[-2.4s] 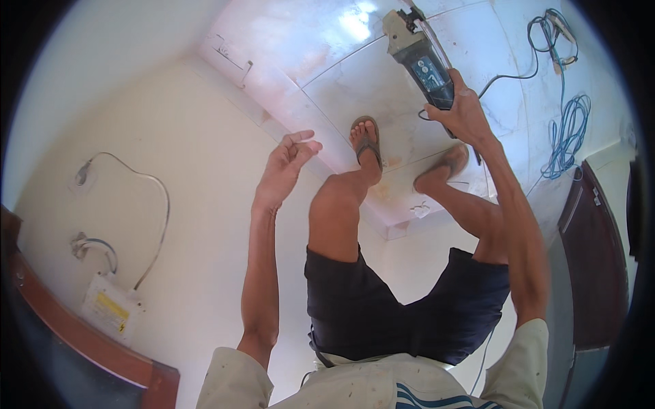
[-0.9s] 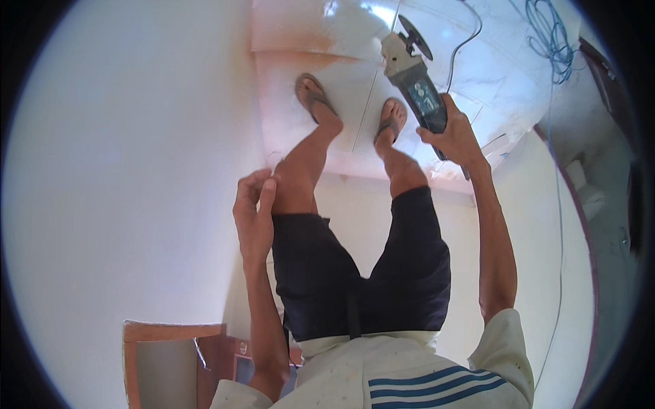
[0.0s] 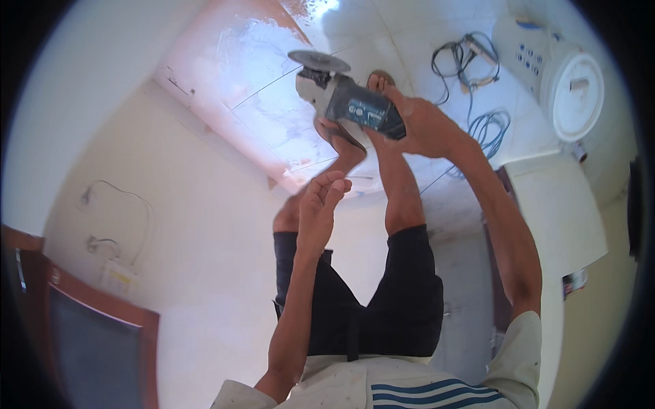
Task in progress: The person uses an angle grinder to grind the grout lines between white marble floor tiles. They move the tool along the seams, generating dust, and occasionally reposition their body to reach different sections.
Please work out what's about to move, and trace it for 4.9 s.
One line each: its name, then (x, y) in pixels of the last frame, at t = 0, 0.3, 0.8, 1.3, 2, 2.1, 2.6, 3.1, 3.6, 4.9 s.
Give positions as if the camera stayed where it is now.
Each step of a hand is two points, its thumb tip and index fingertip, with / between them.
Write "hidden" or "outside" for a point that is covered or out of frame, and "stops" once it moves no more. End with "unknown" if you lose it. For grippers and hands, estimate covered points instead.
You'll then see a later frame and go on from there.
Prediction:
angle grinder: (346, 100) (358, 102) (380, 83) (383, 67) stops
left hand: (337, 184)/(337, 177) (354, 136)/(360, 130) (391, 87)/(392, 85) (396, 68)/(393, 70) (394, 67)/(394, 67) (394, 67)/(395, 66) (391, 68)/(395, 66) (391, 68)/(395, 67) (400, 68)/(398, 68) (390, 71)/(395, 67)
right hand: (388, 142)/(387, 104) (405, 131)/(392, 94) (421, 94)/(404, 73) (418, 79)/(403, 59) (415, 78)/(402, 56) (415, 78)/(404, 56) (414, 79)/(405, 56) (414, 79)/(404, 55) (418, 81)/(407, 59) (414, 81)/(407, 60)

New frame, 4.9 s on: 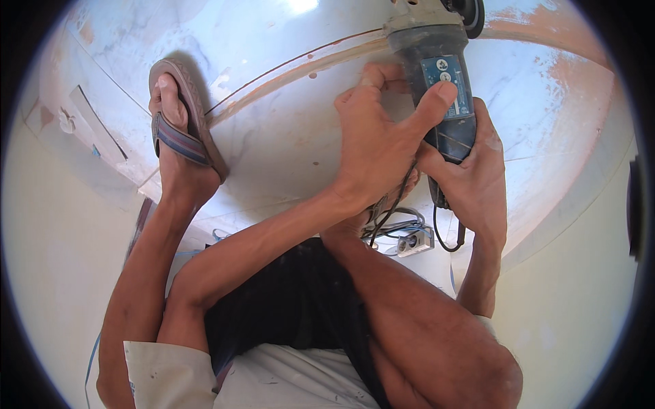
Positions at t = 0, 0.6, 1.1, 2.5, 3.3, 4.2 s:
angle grinder: (434, 59) (431, 56) (429, 55) (383, 32) (377, 32) (388, 32)
left hand: (446, 88)/(414, 84) (445, 91)/(412, 84) (444, 90)/(413, 87) (380, 62)/(362, 61) (376, 56)/(358, 54) (392, 61)/(359, 56)
right hand: (416, 142)/(445, 115) (416, 143)/(444, 113) (416, 146)/(446, 114) (315, 120)/(373, 91) (309, 110)/(365, 92) (328, 112)/(383, 86)

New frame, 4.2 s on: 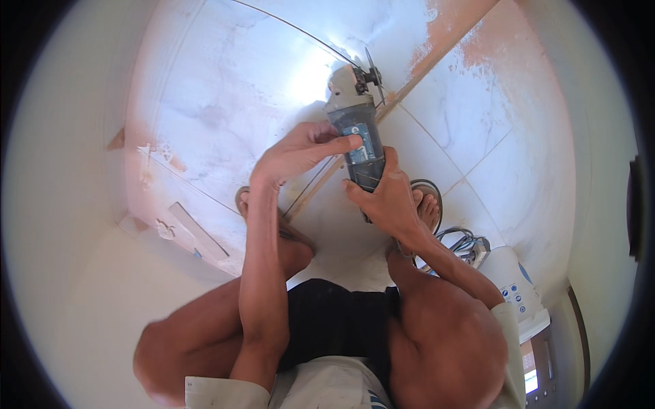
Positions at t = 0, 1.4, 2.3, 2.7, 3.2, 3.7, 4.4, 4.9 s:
left hand: (359, 142)/(352, 144) (348, 133)/(348, 144) (343, 131)/(349, 133) stops
right hand: (347, 181)/(374, 154) (338, 182)/(363, 162) (335, 180)/(362, 162) stops

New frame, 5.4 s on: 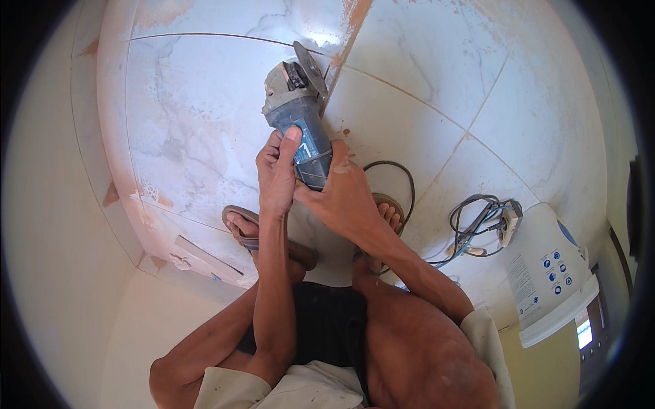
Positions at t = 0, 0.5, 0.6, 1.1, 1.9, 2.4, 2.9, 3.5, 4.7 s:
angle grinder: (299, 120) (298, 120) (298, 121) (298, 126) (299, 122) (299, 121) (296, 116) (296, 115) (259, 130)
left hand: (292, 128)/(304, 129) (291, 128)/(302, 130) (291, 129)/(302, 129) (292, 133)/(301, 134) (292, 129)/(303, 137) (292, 129)/(302, 135) (289, 125)/(302, 126) (288, 124)/(304, 128) (270, 138)/(277, 145)
right hand: (299, 184)/(327, 154) (295, 183)/(325, 158) (295, 184)/(326, 158) (292, 191)/(324, 160) (290, 187)/(322, 163) (290, 186)/(322, 161) (294, 182)/(322, 155) (299, 181)/(327, 150) (309, 188)/(309, 131)

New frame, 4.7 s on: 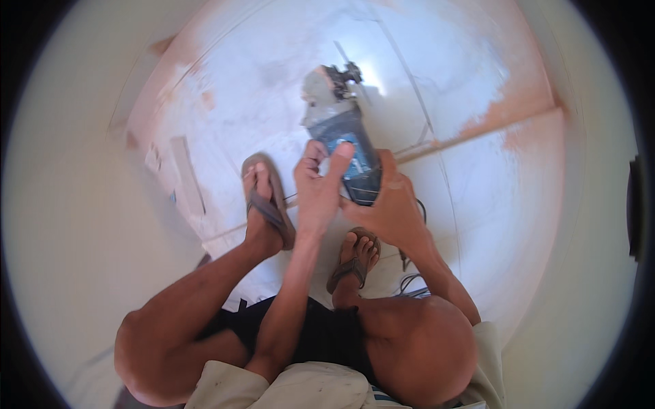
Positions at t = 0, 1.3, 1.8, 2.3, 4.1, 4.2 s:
angle grinder: (340, 131) (361, 160) (368, 160) (369, 160) (355, 155) (355, 156)
left hand: (346, 144)/(341, 150) (369, 167)/(374, 175) (378, 170)/(380, 177) (377, 168)/(381, 177) (362, 163)/(374, 170) (362, 164)/(374, 170)
right hand: (342, 195)/(367, 158) (387, 203)/(388, 170) (390, 207)/(396, 173) (392, 206)/(398, 172) (379, 203)/(383, 171) (379, 203)/(383, 171)

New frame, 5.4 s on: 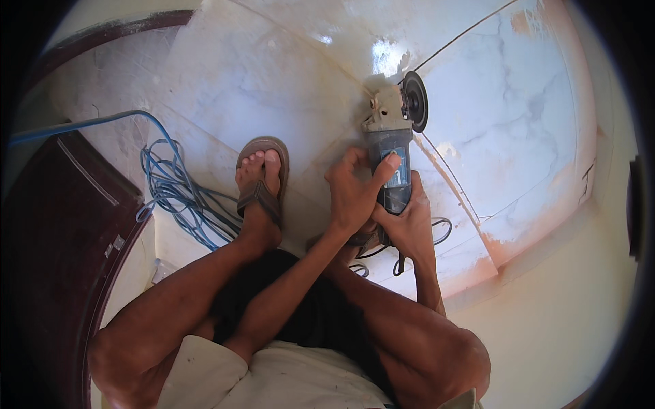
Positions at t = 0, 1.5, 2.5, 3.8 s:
right hand: (369, 202)/(392, 182) (372, 207)/(394, 187) (373, 210)/(396, 190) (375, 214)/(398, 197)

